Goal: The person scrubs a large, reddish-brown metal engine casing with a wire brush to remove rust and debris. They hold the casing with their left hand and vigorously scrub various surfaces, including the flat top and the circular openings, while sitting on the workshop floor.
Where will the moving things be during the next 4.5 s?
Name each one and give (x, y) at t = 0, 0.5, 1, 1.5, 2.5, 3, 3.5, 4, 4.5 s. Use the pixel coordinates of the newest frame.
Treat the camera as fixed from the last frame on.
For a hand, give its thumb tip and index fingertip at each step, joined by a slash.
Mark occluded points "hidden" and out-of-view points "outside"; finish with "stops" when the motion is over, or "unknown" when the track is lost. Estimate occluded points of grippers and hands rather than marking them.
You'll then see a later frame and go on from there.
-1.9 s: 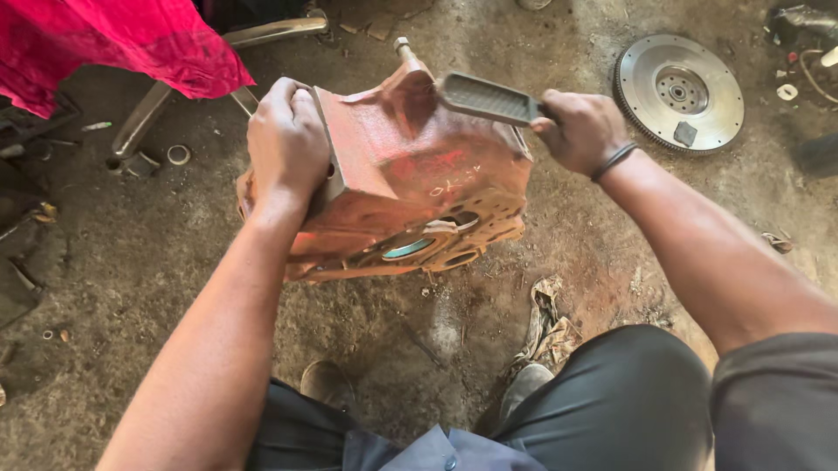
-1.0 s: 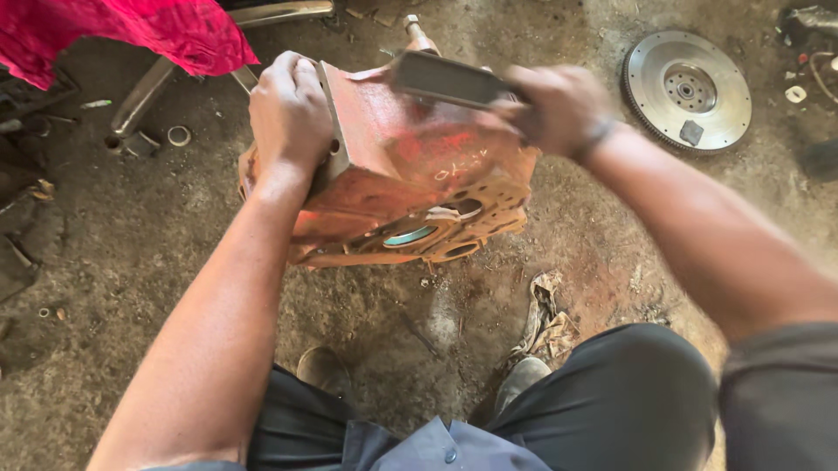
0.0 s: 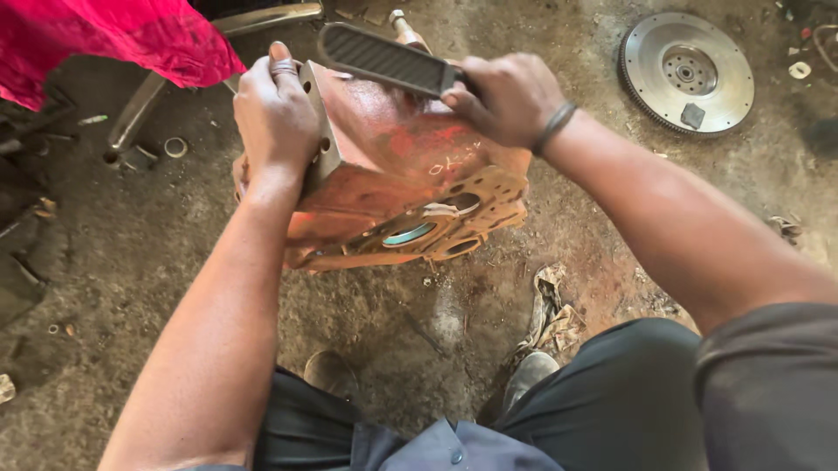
wire brush with dark handle: (405, 67) (388, 63) (412, 56) (438, 62) (495, 76) (520, 82) (546, 100) (556, 118) (540, 109)
right hand: (465, 98)/(476, 88) (458, 88)/(480, 81) (469, 85)/(483, 82) (480, 81)/(503, 77) (513, 89)/(536, 88) (532, 99)/(546, 100) (547, 115)/(554, 110) (563, 128)/(566, 125) (551, 127)/(554, 127)

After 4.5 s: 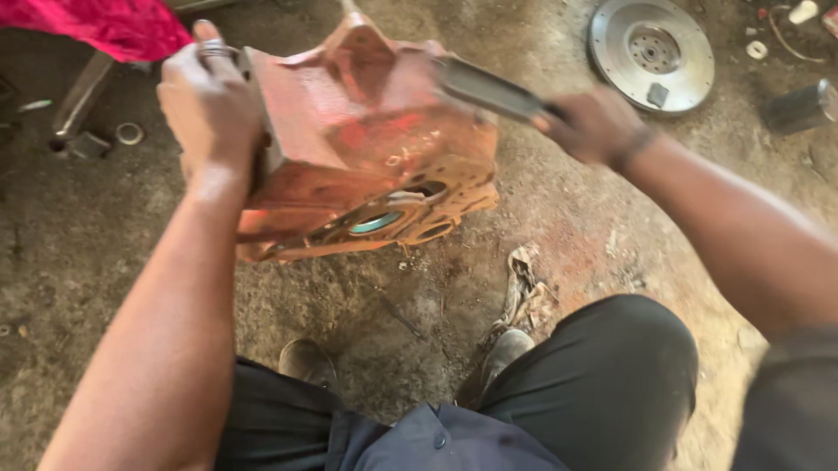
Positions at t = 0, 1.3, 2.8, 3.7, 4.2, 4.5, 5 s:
reddish-brown metal engine casing: (351, 149) (355, 149) (359, 144) (358, 132) stops
wire brush with dark handle: (505, 98) (433, 140) (504, 139) (463, 46) (458, 30) (458, 71) (408, 87)
left hand: (203, 23)/(226, 64) (204, 26)/(215, 41) (215, 14)/(236, 47) (228, 4)/(242, 56) (235, 3)/(248, 55) (237, 9)/(250, 58) (229, 5)/(244, 58)
right hand: (517, 117)/(521, 117) (466, 152)/(482, 144) (527, 167)/(544, 162) (484, 108)/(491, 86) (477, 108)/(477, 67) (458, 146)/(482, 135) (385, 191)/(390, 193)

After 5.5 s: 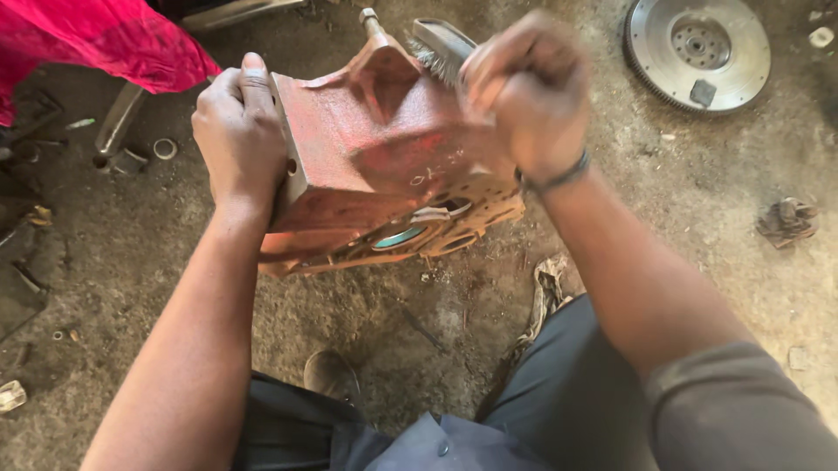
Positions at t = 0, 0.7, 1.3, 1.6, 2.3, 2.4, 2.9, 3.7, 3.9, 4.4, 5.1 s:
wire brush with dark handle: (453, 50) (441, 60) (454, 85) (483, 93) (459, 105) (450, 113) (417, 122) (468, 76) (473, 57) (458, 54) (473, 30)
left hand: (248, 52)/(263, 96) (254, 53)/(264, 97) (245, 49)/(260, 85) (244, 55)/(255, 89) (247, 52)/(255, 93) (246, 53)/(256, 85) (244, 52)/(257, 76) (244, 48)/(253, 83) (248, 47)/(254, 81) (257, 48)/(259, 73) (255, 52)/(258, 70)
right hand: (491, 92)/(492, 85) (464, 111)/(450, 104) (519, 107)/(497, 130) (574, 94)/(534, 123) (522, 136)/(502, 165) (492, 151)/(486, 180) (504, 197)/(474, 204) (533, 106)/(511, 92) (509, 88)/(512, 107) (463, 112)/(470, 113) (449, 114)/(460, 64)

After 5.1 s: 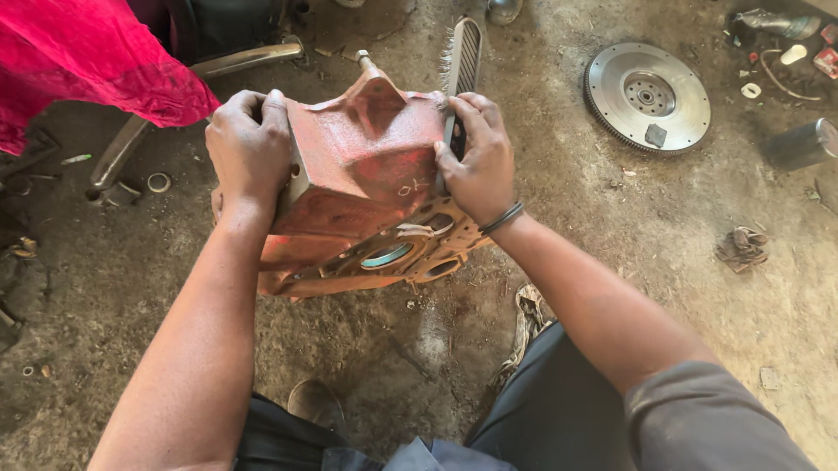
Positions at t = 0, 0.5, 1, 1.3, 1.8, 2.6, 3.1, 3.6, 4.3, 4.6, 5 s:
reddish-brown metal engine casing: (363, 187) (360, 186) (363, 183) (364, 185) (363, 184) (361, 184) (367, 185) (400, 175) (394, 164) (390, 178) (382, 192)
wire brush with dark handle: (462, 73) (459, 87) (486, 145) (471, 108) (475, 103) (469, 109) (526, 83) (509, 73) (496, 77) (499, 82) (473, 101)
left hand: (274, 89)/(274, 105) (270, 90)/(272, 107) (279, 89)/(273, 105) (289, 93)/(273, 107) (286, 93)/(274, 108) (282, 100)/(270, 109) (275, 104)/(263, 110) (276, 135)/(269, 143) (280, 134)/(274, 138) (299, 122)/(285, 116) (311, 137)/(273, 107)
right hand: (443, 143)/(452, 100) (444, 153)/(466, 94) (509, 211)/(500, 148) (487, 163)/(476, 108) (498, 167)/(491, 102) (501, 170)/(487, 120) (532, 150)/(540, 93) (513, 139)/(516, 92) (507, 144)/(510, 94) (495, 154)/(509, 102) (492, 171)/(496, 112)

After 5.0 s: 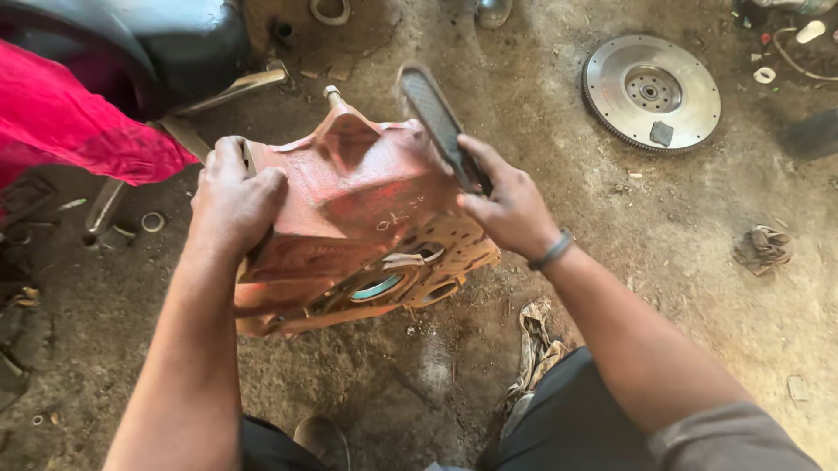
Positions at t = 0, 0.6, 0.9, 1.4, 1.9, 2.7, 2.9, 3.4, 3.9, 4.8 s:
reddish-brown metal engine casing: (356, 218) (345, 212) stops
wire brush with dark handle: (439, 124) (418, 128) (403, 118) (398, 114) (374, 225) (463, 142) (438, 144) (439, 144) (420, 127) (423, 128)
left hand: (275, 171)/(237, 141) (264, 165)/(238, 137) (263, 164)/(239, 138) (265, 162)/(243, 138) (263, 158)/(244, 137) (260, 155)/(243, 133) (257, 154)/(240, 132) (257, 153)/(242, 132) (241, 135)/(243, 133) (239, 136)/(243, 132)
right hand: (464, 196)/(463, 134) (445, 190)/(437, 134) (428, 187)/(422, 126) (419, 183)/(417, 123) (391, 241)/(393, 241) (425, 176)/(453, 122) (432, 171)/(452, 135) (458, 183)/(444, 133) (452, 164)/(426, 123) (443, 140)/(438, 100)

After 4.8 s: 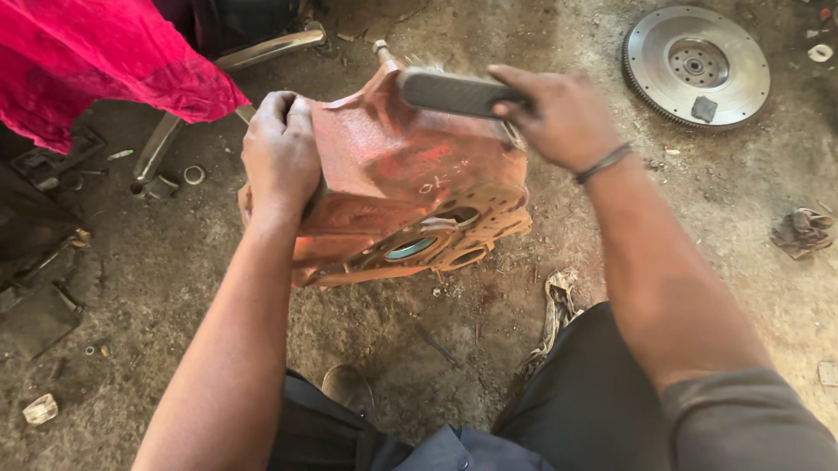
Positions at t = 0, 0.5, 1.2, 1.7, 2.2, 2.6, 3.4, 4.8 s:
wire brush with dark handle: (471, 97) (463, 98) (478, 102) (481, 101) (465, 101) (467, 102) (455, 96) (514, 142)
right hand: (491, 109)/(487, 70) (492, 116)/(491, 80) (499, 108)/(528, 101) (494, 120)/(528, 106) (470, 119)/(508, 102) (475, 118)/(521, 83) (474, 138)/(473, 82) (517, 172)/(519, 133)

